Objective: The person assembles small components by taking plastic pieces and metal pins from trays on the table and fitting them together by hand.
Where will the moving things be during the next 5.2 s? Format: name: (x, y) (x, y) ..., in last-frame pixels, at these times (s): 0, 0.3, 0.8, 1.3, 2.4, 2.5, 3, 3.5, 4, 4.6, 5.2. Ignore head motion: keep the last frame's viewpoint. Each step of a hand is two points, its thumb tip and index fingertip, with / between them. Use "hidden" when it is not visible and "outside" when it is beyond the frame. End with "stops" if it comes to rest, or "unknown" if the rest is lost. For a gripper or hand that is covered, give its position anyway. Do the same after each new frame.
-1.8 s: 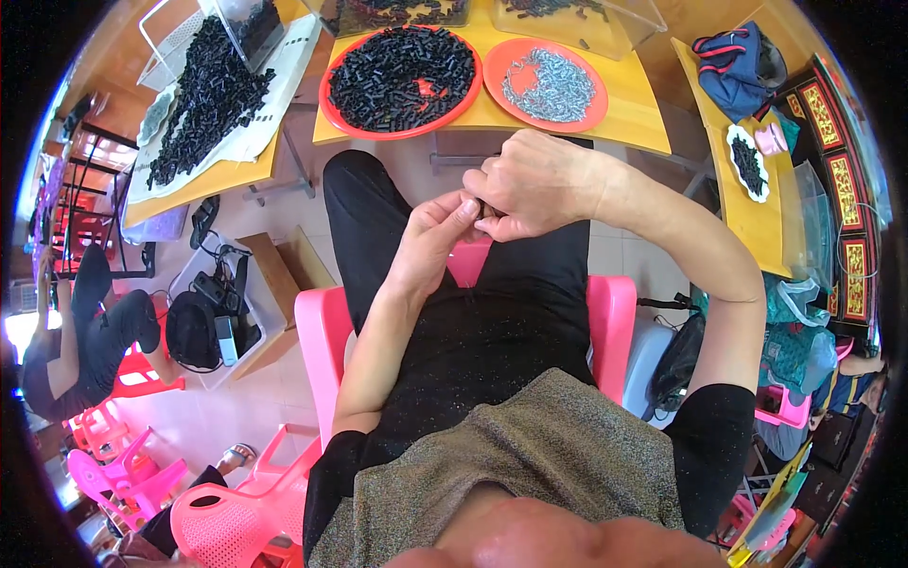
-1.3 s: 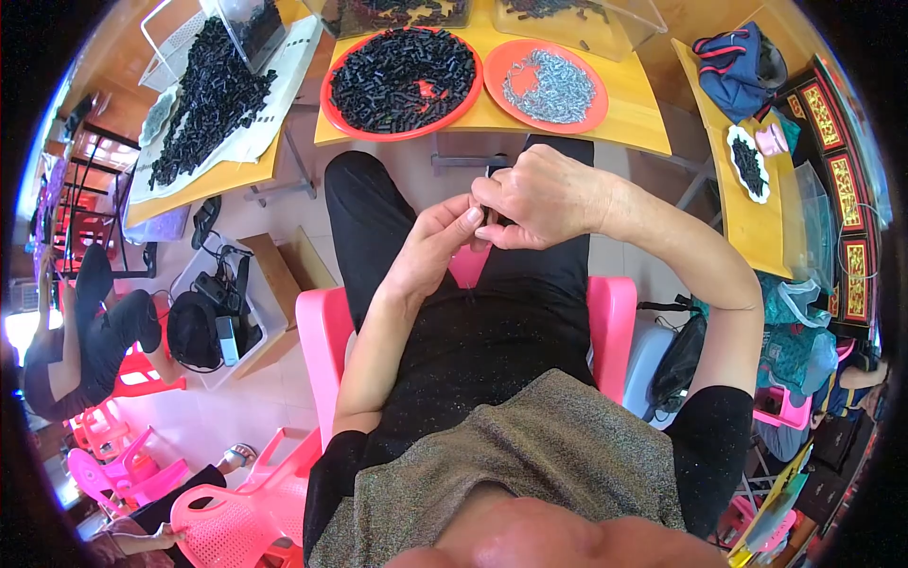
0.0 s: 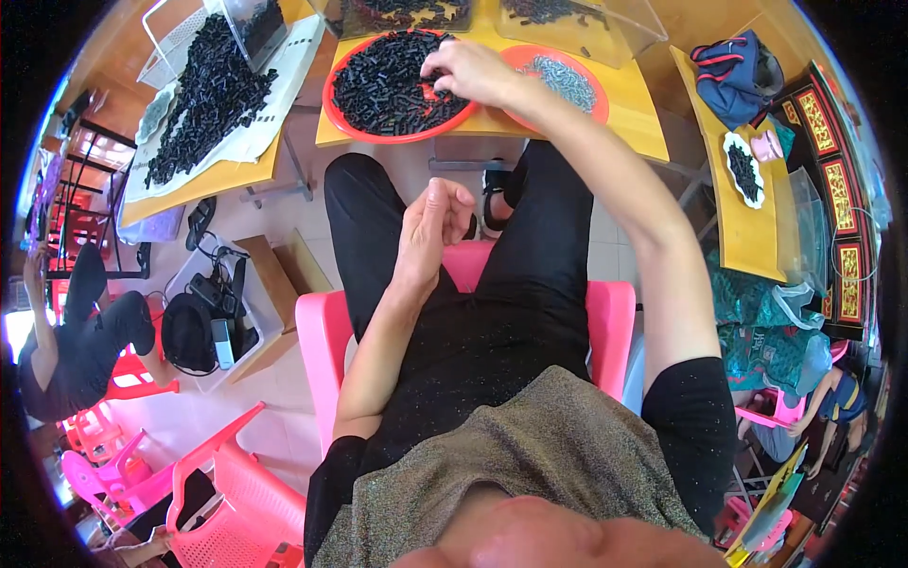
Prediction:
black plastic tube piece: hidden hidden (443, 185) (434, 181) (448, 186) (447, 185) (434, 180) (417, 175) (433, 180) (439, 187) (440, 192)
small black plastic cap: hidden hidden hidden hidden hidden hidden hidden (426, 113) (443, 170) (448, 194) hidden
left hand: (434, 179)/(468, 202) (426, 178)/(460, 193) (423, 183)/(438, 171) (418, 180)/(427, 167) (434, 184)/(444, 171) (434, 184)/(444, 172) (417, 180)/(428, 171) (401, 175)/(410, 164) (414, 180)/(422, 165) (431, 190)/(430, 167) (433, 191)/(434, 173)
right hand: (438, 85)/(428, 73) (421, 94)/(417, 86) (461, 193)/(454, 177) (519, 81)/(521, 79) (461, 189)/(467, 168) (461, 189)/(467, 168) (433, 98)/(432, 92) (426, 104)/(428, 102) (452, 192)/(453, 164) (461, 198)/(471, 166) (458, 212)/(458, 174)

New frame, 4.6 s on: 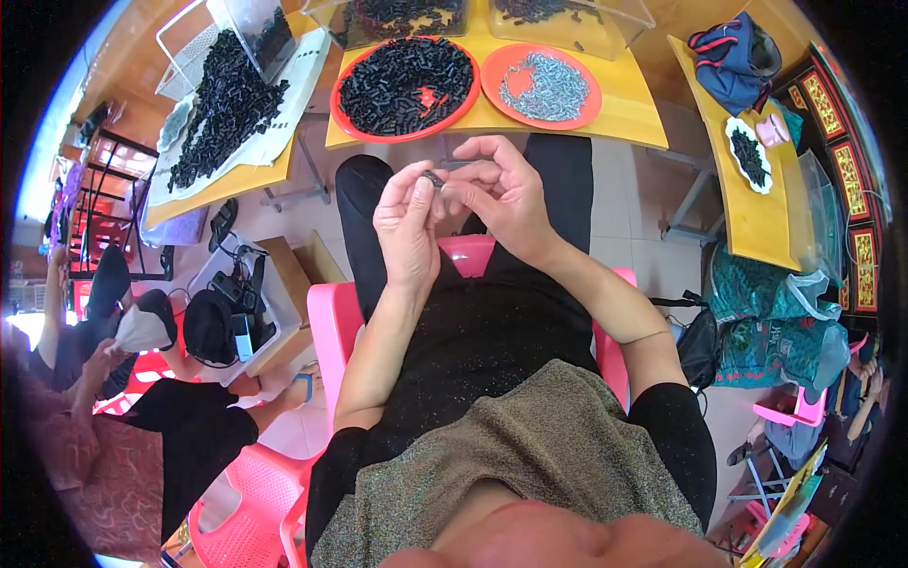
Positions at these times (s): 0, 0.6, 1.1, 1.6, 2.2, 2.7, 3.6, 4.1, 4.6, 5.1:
black plastic tube piece: (433, 179) (435, 184) (445, 185) (464, 196) (480, 208) hidden hidden hidden hidden hidden
left hand: (425, 182)/(424, 162) (428, 183)/(429, 166) (433, 184)/(457, 183) (452, 187)/(471, 202) (468, 199)/(489, 211) (501, 214)/(510, 227) (503, 211)/(499, 206) (449, 185)/(476, 198) stops
right hand: (453, 187)/(461, 158) (449, 200)/(447, 165) (448, 208)/(447, 169) (463, 213)/(475, 179) (479, 222)/(498, 189) (502, 229)/(513, 209) (483, 241)/(488, 225) (496, 174)/(511, 170) (481, 32)/(487, 29) (438, 100)/(439, 95)

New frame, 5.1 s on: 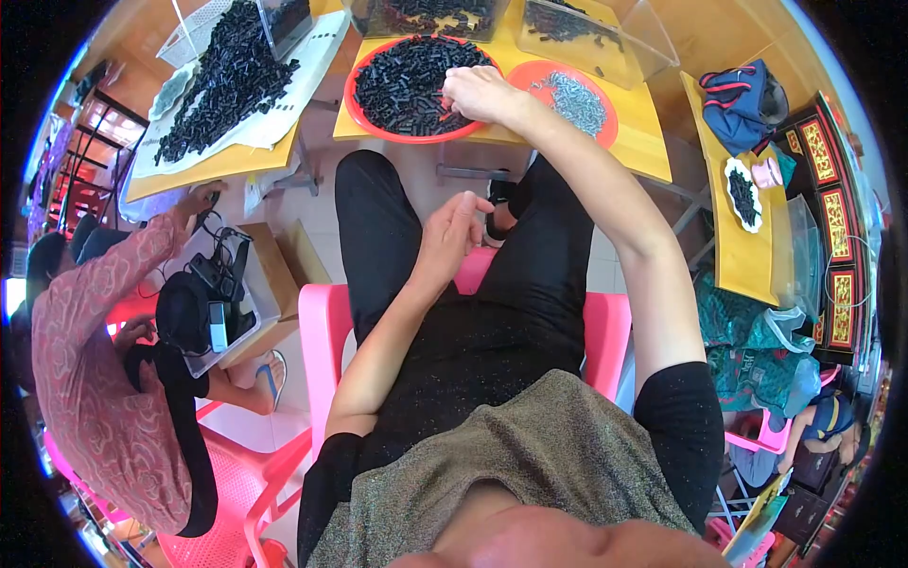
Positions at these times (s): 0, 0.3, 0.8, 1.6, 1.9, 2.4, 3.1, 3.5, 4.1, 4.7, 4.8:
black plastic tube piece: hidden hidden (444, 195) (440, 175) (433, 141) (440, 140) (354, 153) (345, 176) (357, 180) (357, 193) (367, 191)
small silver metal pin: hidden hidden hidden hidden (470, 120) (445, 127) hidden hidden hidden hidden hidden
left hand: (465, 195)/(489, 212) (437, 182)/(450, 177) (436, 189)/(449, 182) (431, 168)/(442, 167) (416, 138)/(425, 134) (424, 141)/(428, 136) (335, 152)/(350, 144) (326, 176)/(342, 169) (342, 179)/(355, 171) (340, 191)/(354, 184) (351, 189)/(365, 181)
right hand: (454, 104)/(454, 99) (449, 133)/(455, 124) (493, 165)/(491, 159) (540, 94)/(544, 94) (493, 123)/(485, 117) (456, 137)/(454, 117) (425, 115)/(419, 97) (438, 78)/(436, 69) (502, 285)/(504, 278) (444, 73)/(441, 63) (426, 88)/(420, 76)

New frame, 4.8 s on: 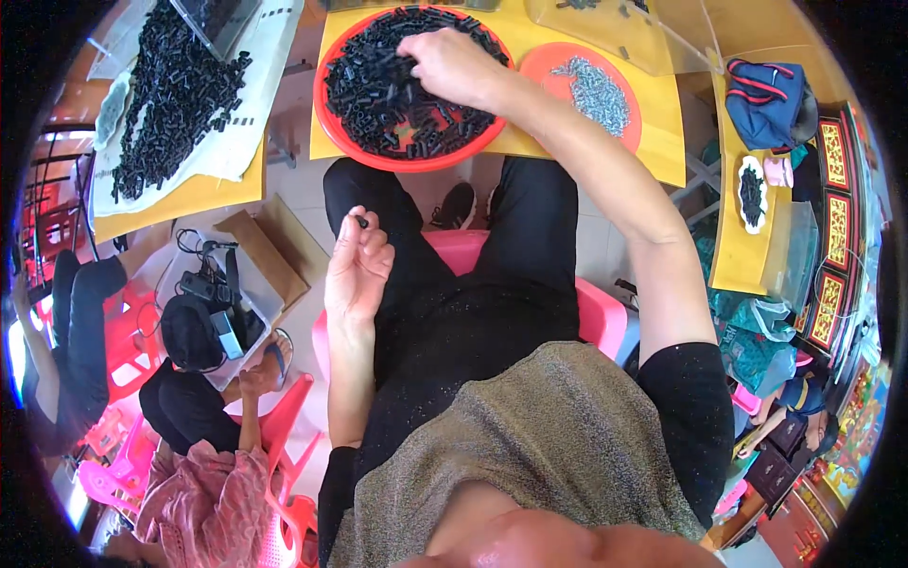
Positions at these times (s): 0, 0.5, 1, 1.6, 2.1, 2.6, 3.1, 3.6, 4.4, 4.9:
black plastic tube piece: (362, 222) (395, 203) (387, 204) (386, 208) (389, 212) (399, 188) (404, 193) (382, 194) (395, 176) (405, 182)
left hand: (343, 222)/(357, 210) (377, 198)/(394, 180) (369, 199)/(386, 184) (367, 205)/(384, 187) (371, 208)/(384, 198) (382, 183)/(396, 168) (387, 189)/(400, 177) (362, 195)/(376, 181) (381, 178)/(389, 154) (388, 187)/(393, 161)
right hand: (415, 72)/(406, 55) (438, 62)/(434, 59) (435, 110)/(422, 98) (447, 92)/(441, 86) (423, 95)/(429, 95) (424, 112)/(428, 110) (391, 103)/(386, 97) (357, 110)/(361, 107) (422, 188)/(415, 169) (425, 195)/(424, 167)

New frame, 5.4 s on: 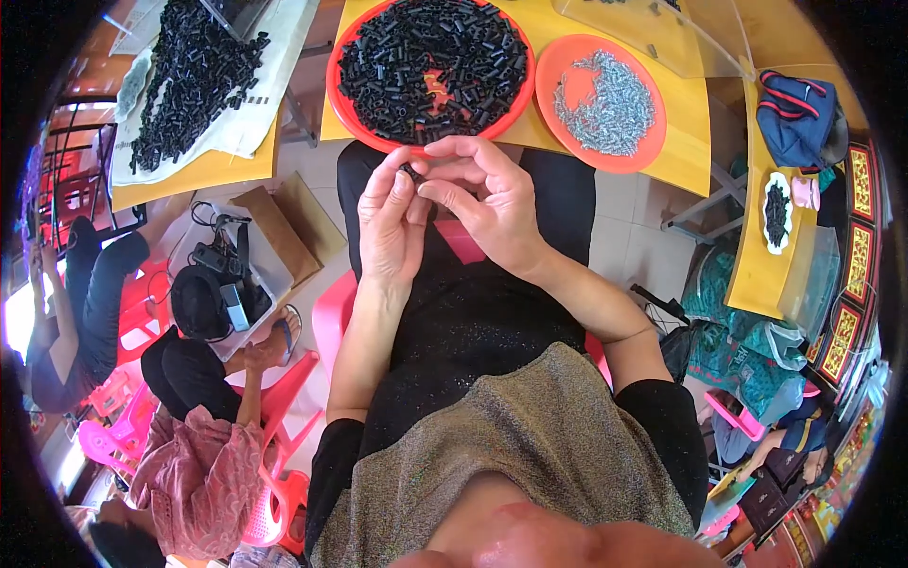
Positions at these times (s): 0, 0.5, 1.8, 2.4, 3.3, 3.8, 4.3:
black plastic tube piece: (411, 173) (422, 182) (497, 251) (529, 230) (591, 70) stops
black plastic tube piece: hidden hidden hidden hidden hidden (449, 176) (454, 193)
left hand: (397, 175)/(405, 149) (412, 183)/(412, 152) (492, 242)/(508, 247) (522, 239)/(525, 247) (454, 198)/(479, 220) (439, 179)/(458, 169) (438, 184)/(451, 182)
right hand: (432, 186)/(434, 152) (434, 195)/(424, 158) (504, 262)/(520, 235) (525, 249)/(554, 225) (461, 122)/(470, 110) (460, 180)/(465, 170) (592, 75)/(595, 70)

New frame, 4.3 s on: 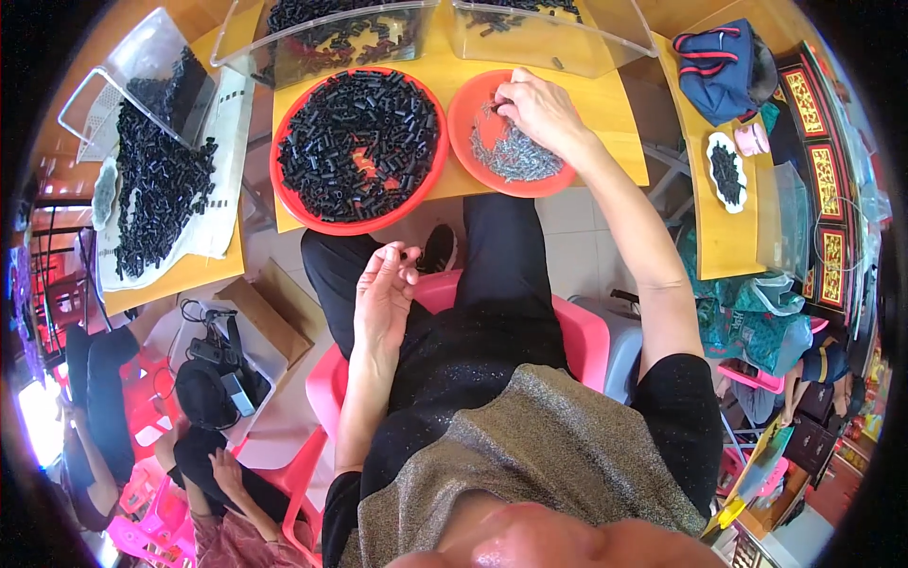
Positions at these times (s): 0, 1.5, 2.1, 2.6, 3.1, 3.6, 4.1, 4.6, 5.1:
black plastic tube piece: (403, 256) (401, 261) (390, 255) (398, 257) (404, 258) (393, 257) (391, 257) (389, 257) (370, 251)
left hand: (387, 251)/(399, 246) (386, 255)/(403, 239) (370, 249)/(381, 240) (383, 257)/(395, 248) (384, 257)/(397, 248) (376, 255)/(389, 244) (373, 258)/(385, 245) (371, 257)/(384, 243) (353, 252)/(364, 241)
right hand: (506, 107)/(507, 101) (492, 123)/(496, 119) (415, 258)/(413, 243) (406, 261)/(407, 239) (387, 177)/(387, 170) (391, 160)/(392, 155) (384, 155)/(387, 151) (405, 164)/(413, 159) (390, 194)/(389, 187)

